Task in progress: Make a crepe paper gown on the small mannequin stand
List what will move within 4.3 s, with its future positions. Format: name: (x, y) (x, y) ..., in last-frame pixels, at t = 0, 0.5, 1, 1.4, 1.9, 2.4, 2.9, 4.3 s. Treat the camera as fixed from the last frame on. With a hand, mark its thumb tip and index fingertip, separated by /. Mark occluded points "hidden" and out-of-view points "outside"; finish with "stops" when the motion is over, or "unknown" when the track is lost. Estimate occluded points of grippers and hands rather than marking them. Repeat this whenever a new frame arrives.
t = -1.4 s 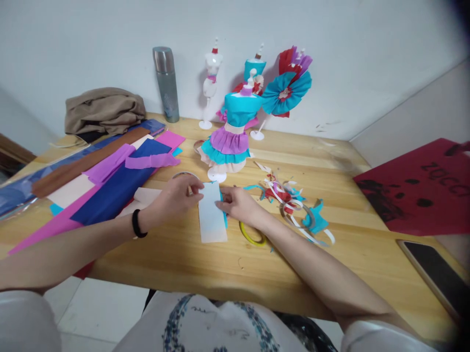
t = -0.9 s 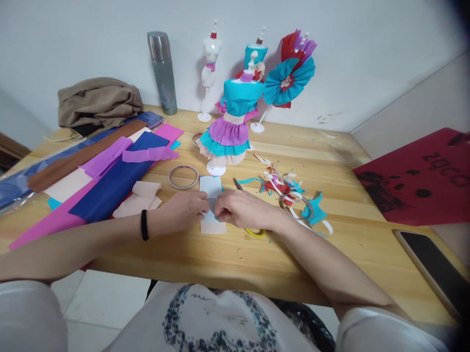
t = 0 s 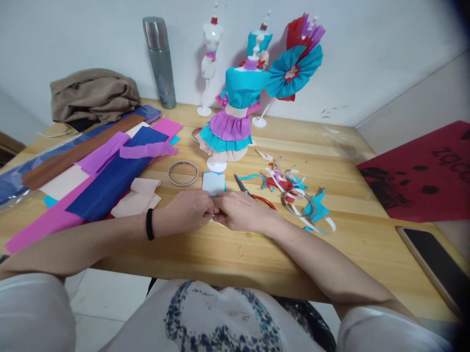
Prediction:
left hand: (209, 211)/(205, 220) (205, 214)/(208, 217) (207, 211)/(204, 219) (208, 211)/(205, 219) (204, 199)/(206, 206) (203, 194)/(205, 202) (204, 195)/(206, 201) (205, 197)/(204, 204)
right hand: (215, 216)/(217, 216) (219, 224)/(218, 216) (217, 218)/(218, 214) (215, 215)/(217, 218) (215, 213)/(216, 212) (215, 213)/(210, 202) (213, 214)/(216, 203) (215, 211)/(215, 211)

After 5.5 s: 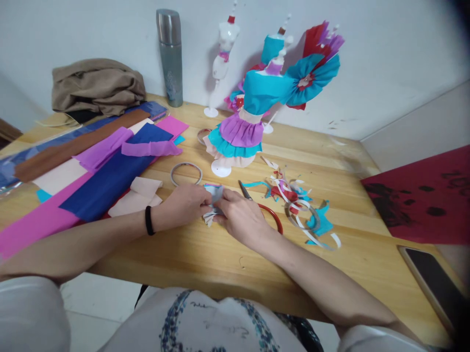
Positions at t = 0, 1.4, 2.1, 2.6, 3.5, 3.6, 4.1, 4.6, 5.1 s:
layered white, teal and purple crepe paper strips: (213, 200) (215, 192) (217, 203) (218, 206) (216, 210) (217, 209) (221, 206) (222, 204) (217, 208)
left hand: (207, 205)/(202, 212) (216, 217)/(214, 216) (209, 211)/(211, 213) (209, 205)/(205, 215) (210, 203)/(208, 210) (210, 202)/(207, 210) (210, 201)/(208, 211) (211, 199)/(209, 209) (213, 201)/(212, 208)
right hand: (215, 216)/(215, 209) (217, 214)/(218, 209) (224, 216)/(220, 214) (229, 202)/(225, 206) (222, 208)/(219, 214) (225, 202)/(220, 204) (234, 192)/(231, 191) (233, 195)/(229, 190) (224, 205)/(224, 205)

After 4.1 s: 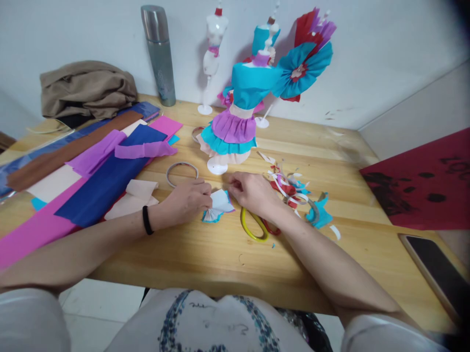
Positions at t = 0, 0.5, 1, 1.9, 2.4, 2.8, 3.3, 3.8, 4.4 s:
left hand: (207, 200)/(205, 210) (207, 198)/(206, 208) (210, 200)/(209, 207) (212, 199)/(209, 207) (211, 198)/(212, 204) (208, 197)/(210, 192) (214, 203)/(215, 207) stops
right hand: (231, 189)/(227, 188) (230, 192)/(226, 188) (221, 203)/(222, 203) (227, 202)/(224, 207) (225, 206)/(218, 212) (227, 205)/(217, 212) (232, 206)/(219, 212) (231, 198)/(225, 202) (229, 205)/(218, 212)

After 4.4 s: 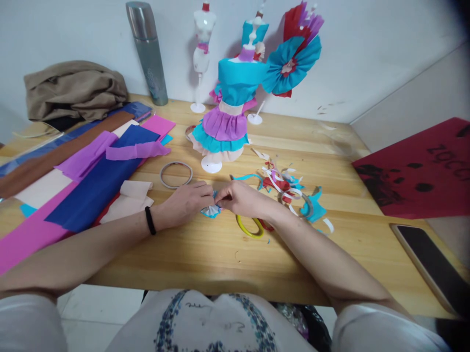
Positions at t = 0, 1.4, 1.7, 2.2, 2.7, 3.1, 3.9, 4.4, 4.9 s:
layered white, teal and purple crepe paper strips: (212, 206) (203, 186) (206, 190) (205, 192) (206, 196) (208, 200) (206, 198) (214, 184) (201, 190)
left hand: (210, 201)/(210, 207) (205, 183)/(199, 191) (209, 189)/(205, 196) (207, 188)/(210, 192) (207, 192)/(211, 196) (210, 192)/(210, 198) (208, 182)/(209, 193) (206, 177)/(205, 193) (212, 196)/(209, 192)
right hand: (224, 204)/(214, 211) (211, 197)/(207, 204) (214, 196)/(213, 204) (217, 194)/(213, 199) (218, 191)/(200, 186) (219, 195)/(211, 199) (220, 200)/(212, 199) (221, 189)/(218, 186) (213, 198)/(207, 195)

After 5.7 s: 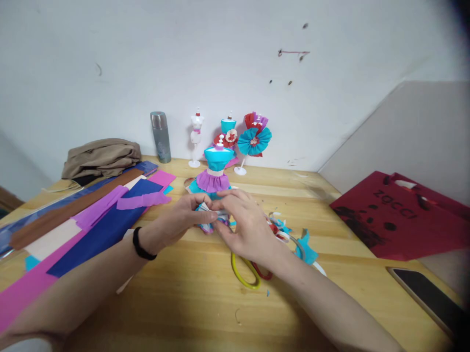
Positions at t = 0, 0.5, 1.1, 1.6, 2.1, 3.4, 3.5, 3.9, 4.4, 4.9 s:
layered white, teal and purple crepe paper strips: (209, 217) (218, 217) (220, 207) (212, 213) (212, 216) (206, 228) (203, 233) (199, 235) stops
left hand: (222, 218)/(212, 213) (228, 206)/(218, 214) (211, 195)/(214, 206) (222, 212)/(219, 219) (217, 215)/(215, 213) (199, 238)/(203, 240) (199, 238)/(197, 243) (204, 236)/(204, 240) (202, 237)/(194, 240) (204, 236)/(199, 234)
right hand: (219, 217)/(211, 214) (228, 218)/(222, 217) (230, 208)/(230, 214) (221, 215)/(219, 218) (218, 222)/(211, 202) (210, 231)/(205, 217) (208, 235)/(203, 224) (206, 236)/(211, 236) (207, 230)/(206, 231) (210, 227)/(208, 227)

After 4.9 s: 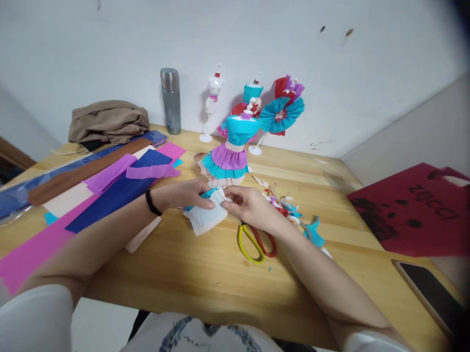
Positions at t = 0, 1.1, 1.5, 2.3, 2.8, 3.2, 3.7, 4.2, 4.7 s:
layered white, teal and purple crepe paper strips: (207, 210) (206, 207) (210, 208) (218, 201) (221, 193) (221, 190) (220, 192) (217, 192) (207, 206)
left hand: (215, 211)/(210, 209) (215, 207)/(211, 207) (213, 211)/(211, 211) (220, 205)/(220, 203) (216, 201)/(211, 200) (211, 200)/(207, 199) (210, 194)/(202, 196) (206, 195)/(203, 194) (189, 205)/(189, 204)
right hand: (221, 203)/(219, 204) (218, 208)/(216, 202) (222, 202)/(224, 199) (222, 196)/(222, 194) (228, 190)/(227, 190) (229, 188)/(232, 190) (232, 188)/(240, 192) (231, 188)/(241, 194) (221, 204)/(229, 209)

